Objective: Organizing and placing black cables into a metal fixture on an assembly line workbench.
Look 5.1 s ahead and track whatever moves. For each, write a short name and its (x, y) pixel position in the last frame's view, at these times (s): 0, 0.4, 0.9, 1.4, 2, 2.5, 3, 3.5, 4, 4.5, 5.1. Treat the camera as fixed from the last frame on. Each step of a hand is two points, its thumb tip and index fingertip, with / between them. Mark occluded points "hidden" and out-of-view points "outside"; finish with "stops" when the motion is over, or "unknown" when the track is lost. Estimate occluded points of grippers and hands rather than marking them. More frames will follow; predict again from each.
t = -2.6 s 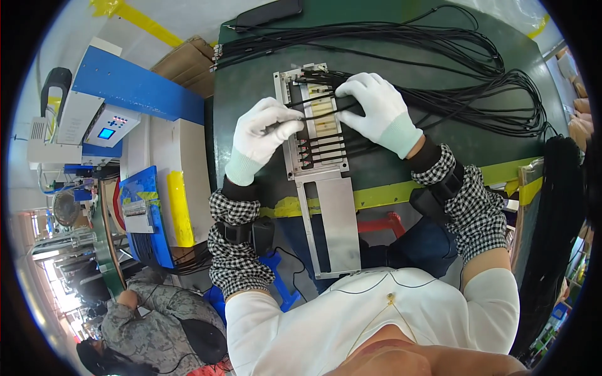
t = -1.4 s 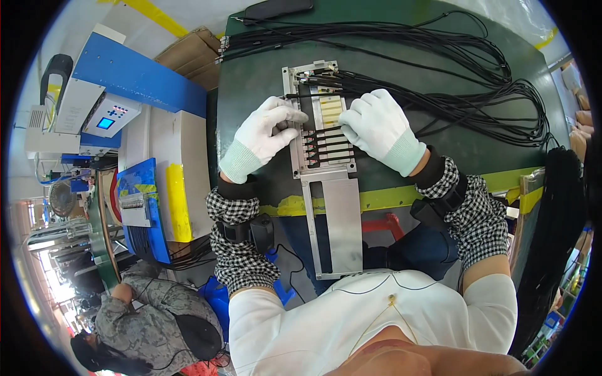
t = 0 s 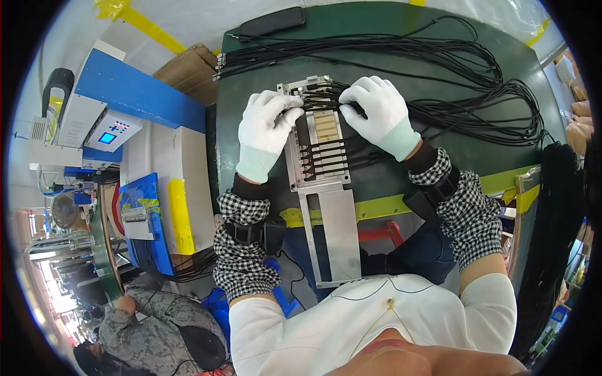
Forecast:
black cable with metal connector: (322, 106) (314, 120) (319, 137) stops
black cable with metal connector: hidden hidden hidden hidden hidden (317, 106) (321, 112) (313, 131) (308, 134) (313, 133) (315, 133)
left hand: (300, 114)/(297, 101) (294, 117)/(290, 122) (289, 124)/(279, 125) (285, 128)/(282, 128) (303, 134)/(308, 123) (311, 110)/(309, 101) (319, 114)/(313, 110) (284, 126)/(281, 124) (279, 124)/(276, 122) (298, 138)/(304, 135) (308, 134)/(310, 126)
right hand: (344, 108)/(345, 97) (330, 126)/(323, 117) (334, 131)/(333, 128) (330, 134)/(329, 131) (336, 141)/(327, 136) (329, 113)/(328, 100) (329, 115)/(326, 103) (331, 129)/(331, 126) (323, 130)/(323, 129) (328, 131)/(326, 125) (346, 99)/(344, 89)

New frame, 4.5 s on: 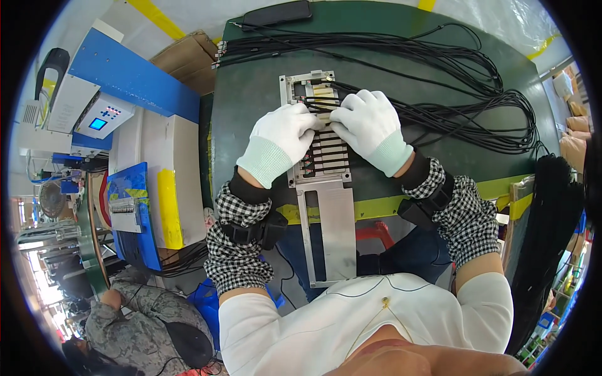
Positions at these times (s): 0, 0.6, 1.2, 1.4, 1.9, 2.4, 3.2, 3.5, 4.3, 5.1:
black cable with metal connector: hidden (339, 87) (333, 81) (329, 107) (325, 115) stops
black cable with metal connector: hidden hidden hidden hidden hidden hidden (346, 86) (346, 82) (329, 104) (322, 111)
left hand: (309, 129)/(316, 126) (320, 125)/(323, 117) (309, 90)/(304, 81) (326, 110)/(328, 102) (287, 100)/(288, 98) (289, 100)/(294, 97) (317, 111)/(319, 95) (322, 97)/(312, 94) (321, 100)/(301, 104) (312, 100)/(314, 95)
right hand: (341, 124)/(340, 117) (361, 92)/(359, 82) (364, 88)/(363, 78) (337, 113)/(334, 101) (343, 113)/(343, 106) (337, 115)/(339, 111) (361, 93)/(363, 88) (362, 87)/(364, 80) (345, 109)/(342, 101) (336, 116)/(332, 108)

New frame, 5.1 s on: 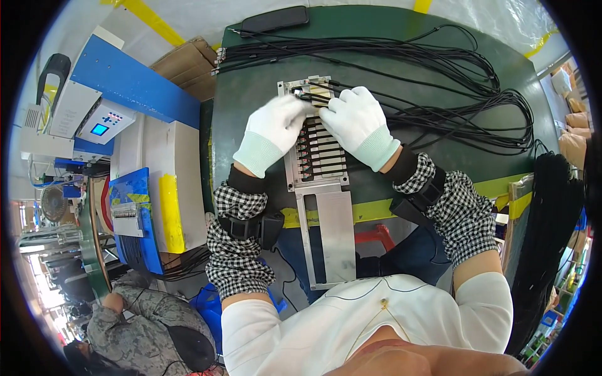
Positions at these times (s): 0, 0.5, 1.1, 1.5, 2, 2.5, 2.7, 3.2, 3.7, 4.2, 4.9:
black cable with metal connector: hidden hidden (307, 97) (308, 102) (320, 88) (319, 105) (316, 110) (315, 112) (314, 112) (322, 108) (322, 108)
left hand: (306, 106)/(308, 102) (287, 104)/(295, 95) (307, 94)/(303, 96) (297, 91)/(295, 103) (293, 83)/(291, 94) (292, 108)/(290, 104) (285, 106)/(284, 103) (278, 110)/(278, 105) (293, 116)/(305, 109) (291, 98)/(289, 91) (293, 87)/(293, 85)
right hand: (329, 121)/(325, 113) (338, 123)/(328, 113) (316, 108)/(316, 96) (314, 111)/(313, 95) (331, 89)/(330, 67) (333, 105)/(325, 97) (331, 109)/(323, 101) (330, 111)/(323, 104) (333, 119)/(318, 106) (339, 113)/(327, 96) (337, 91)/(334, 77)

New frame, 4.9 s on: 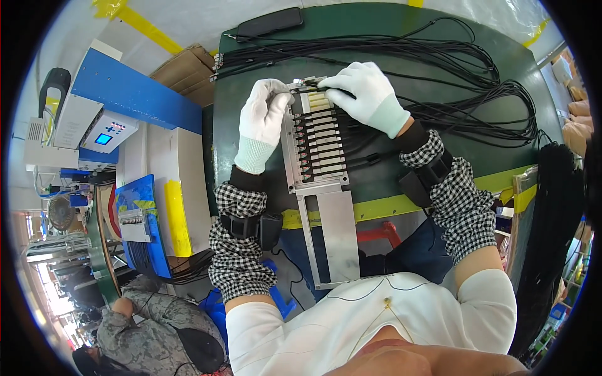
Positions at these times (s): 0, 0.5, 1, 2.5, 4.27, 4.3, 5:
black cable with metal connector: (310, 89) (316, 105) (314, 105) (319, 104) stops
black cable with metal connector: hidden hidden hidden (324, 80) (308, 94) stops
left hand: (286, 93)/(286, 91) (285, 109)/(287, 102) (292, 113)/(304, 102) (279, 93)/(283, 83) (272, 94)/(278, 85) (273, 94)/(279, 85) (287, 105)/(297, 92)
right hand: (330, 94)/(326, 80) (332, 98)/(335, 95) (329, 104)/(325, 100) (341, 88)/(339, 85) (326, 91)/(322, 86) (326, 92)/(321, 87) (322, 94)/(317, 89)

